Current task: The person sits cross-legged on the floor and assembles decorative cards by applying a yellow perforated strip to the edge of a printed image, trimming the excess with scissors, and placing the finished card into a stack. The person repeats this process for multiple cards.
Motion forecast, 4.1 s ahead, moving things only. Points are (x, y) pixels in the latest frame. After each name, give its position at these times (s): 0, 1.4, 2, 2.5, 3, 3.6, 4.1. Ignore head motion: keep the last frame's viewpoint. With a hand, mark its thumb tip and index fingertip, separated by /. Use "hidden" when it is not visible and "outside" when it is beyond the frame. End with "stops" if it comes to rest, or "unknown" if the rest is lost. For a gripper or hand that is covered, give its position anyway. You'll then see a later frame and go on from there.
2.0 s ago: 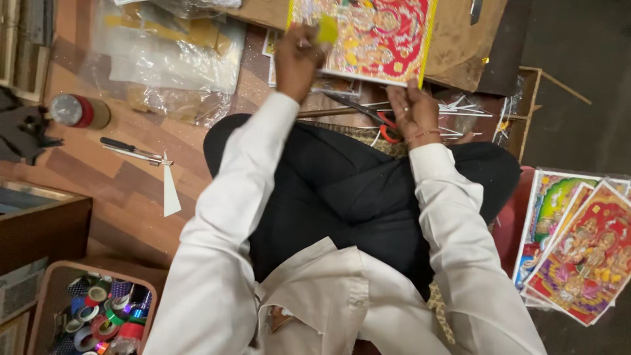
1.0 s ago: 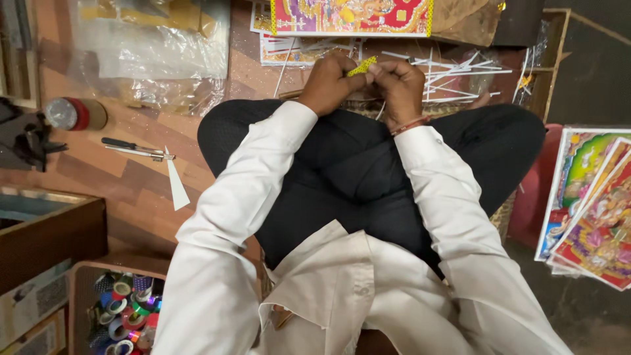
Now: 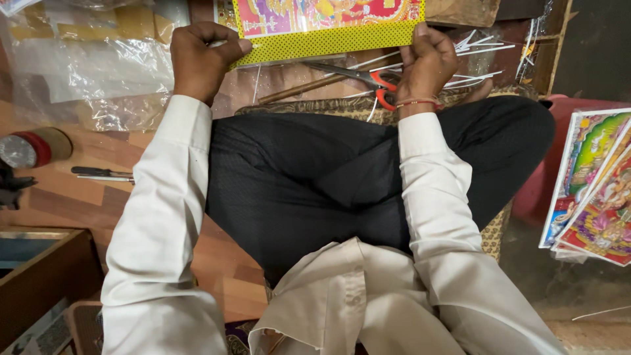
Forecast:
red deity card with yellow border: (329, 16) (329, 16) (329, 16) (329, 16) (329, 16) (336, 11) outside
yellow dotted tape roll: (225, 49) hidden hidden hidden hidden hidden (297, 47)
red-handled scissors: (371, 81) (371, 81) (371, 81) (371, 81) (371, 81) (371, 81) (379, 70)
left hand: (246, 47)/(237, 40) (254, 35)/(241, 30) (252, 43)/(240, 45) (254, 41)/(239, 42) (257, 38)/(244, 33) (245, 32)/(244, 31) (310, 27)/(305, 24)
right hand: (423, 29)/(423, 36) (440, 16)/(443, 13) (435, 27)/(440, 16) (437, 25)/(441, 17) (302, 73)/(302, 27) (396, 56)/(428, 9) (390, 84)/(389, 53)

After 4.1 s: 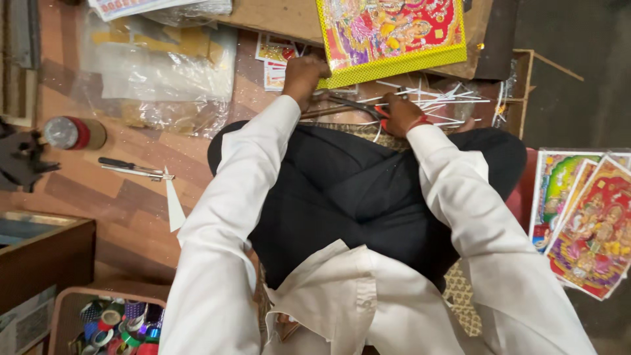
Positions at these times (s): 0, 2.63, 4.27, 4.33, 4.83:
red deity card with yellow border: (394, 34) (401, 24) outside outside (415, 3)
yellow dotted tape roll: (317, 81) (259, 10) stops
red-handled scissors: (375, 111) (356, 115) stops
left hand: (327, 70)/(324, 67) (334, 75)/(330, 85) outside outside outside
right hand: (383, 123)/(384, 100) (394, 65)/(397, 51) outside outside outside

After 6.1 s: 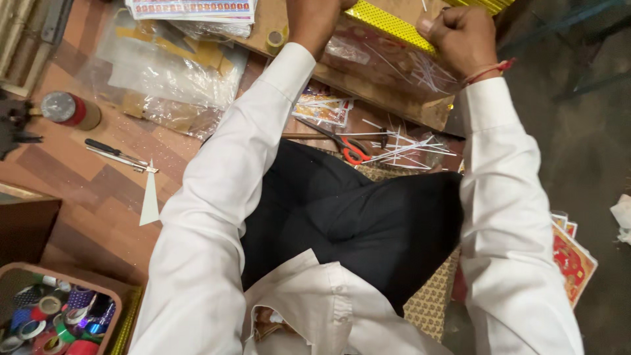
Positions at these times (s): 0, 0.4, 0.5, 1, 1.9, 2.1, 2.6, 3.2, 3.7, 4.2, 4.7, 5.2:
red deity card with yellow border: (389, 51) (401, 55) (414, 61) (403, 63) (400, 53) (404, 79) (381, 130) (368, 120) (415, 88) (451, 128) (420, 104) (458, 17)
left hand: outside/(336, 1) (374, 26)/(382, 15) (390, 41)/(405, 24) (398, 39)/(403, 33) outside outside (370, 23)/(359, 36) (297, 11)/(286, 18) (345, 89)/(346, 72) (367, 140)/(370, 120) (353, 152)/(346, 129) (390, 46)/(386, 13)
right hand: (423, 27)/(438, 40) (419, 29)/(432, 41) (419, 30)/(433, 41) (433, 46)/(430, 33) (475, 60)/(499, 44) (509, 63)/(514, 49) (494, 99)/(493, 89) (497, 136)/(477, 137) (380, 159)/(388, 144) (403, 156)/(415, 145) (394, 167)/(390, 155) (483, 74)/(489, 61)

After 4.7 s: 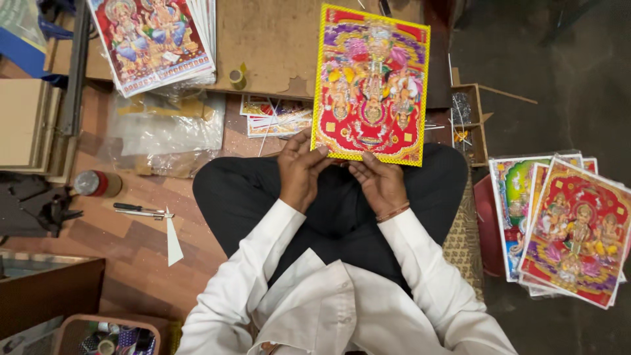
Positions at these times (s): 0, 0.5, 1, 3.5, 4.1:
red deity card with yellow border: (372, 85) outside outside hidden hidden
left hand: (323, 146)/(313, 128) (328, 43)/(318, 18) outside outside (230, 104)/(221, 99)
right hand: (369, 150)/(364, 141) (426, 39)/(429, 25) outside outside (370, 122)/(375, 109)

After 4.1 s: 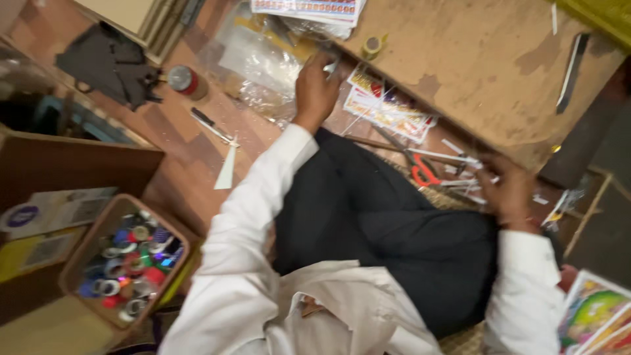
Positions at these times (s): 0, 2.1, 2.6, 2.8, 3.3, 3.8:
plain brown cardboard sheet: hidden hidden hidden hidden outside (462, 51)
right hand: (470, 166)/(482, 155) (525, 226)/(541, 231) (532, 227)/(546, 232) (530, 226)/(544, 232) (490, 164)/(514, 152) (464, 135)/(465, 128)

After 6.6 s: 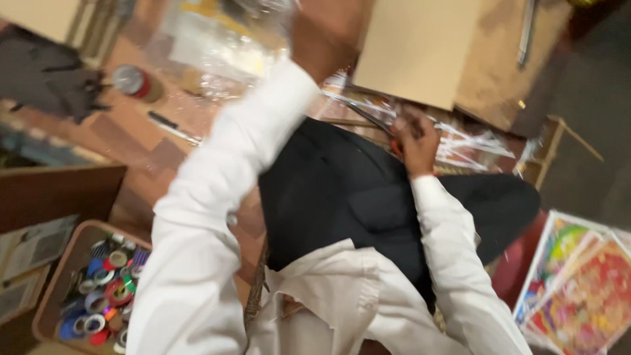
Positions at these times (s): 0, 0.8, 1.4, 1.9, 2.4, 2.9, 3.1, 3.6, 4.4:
bundle of printed deity pictures: hidden (426, 99) (421, 103) (423, 99) (430, 96) (437, 110) (426, 106) (420, 101) (427, 113)
right hand: (402, 124)/(405, 111) (456, 145)/(451, 132) (427, 140)/(433, 132) (428, 136)/(439, 129) (431, 137)/(449, 137) (438, 139)/(442, 131) (442, 134)/(442, 127) (434, 134)/(440, 125) (445, 137)/(433, 128)

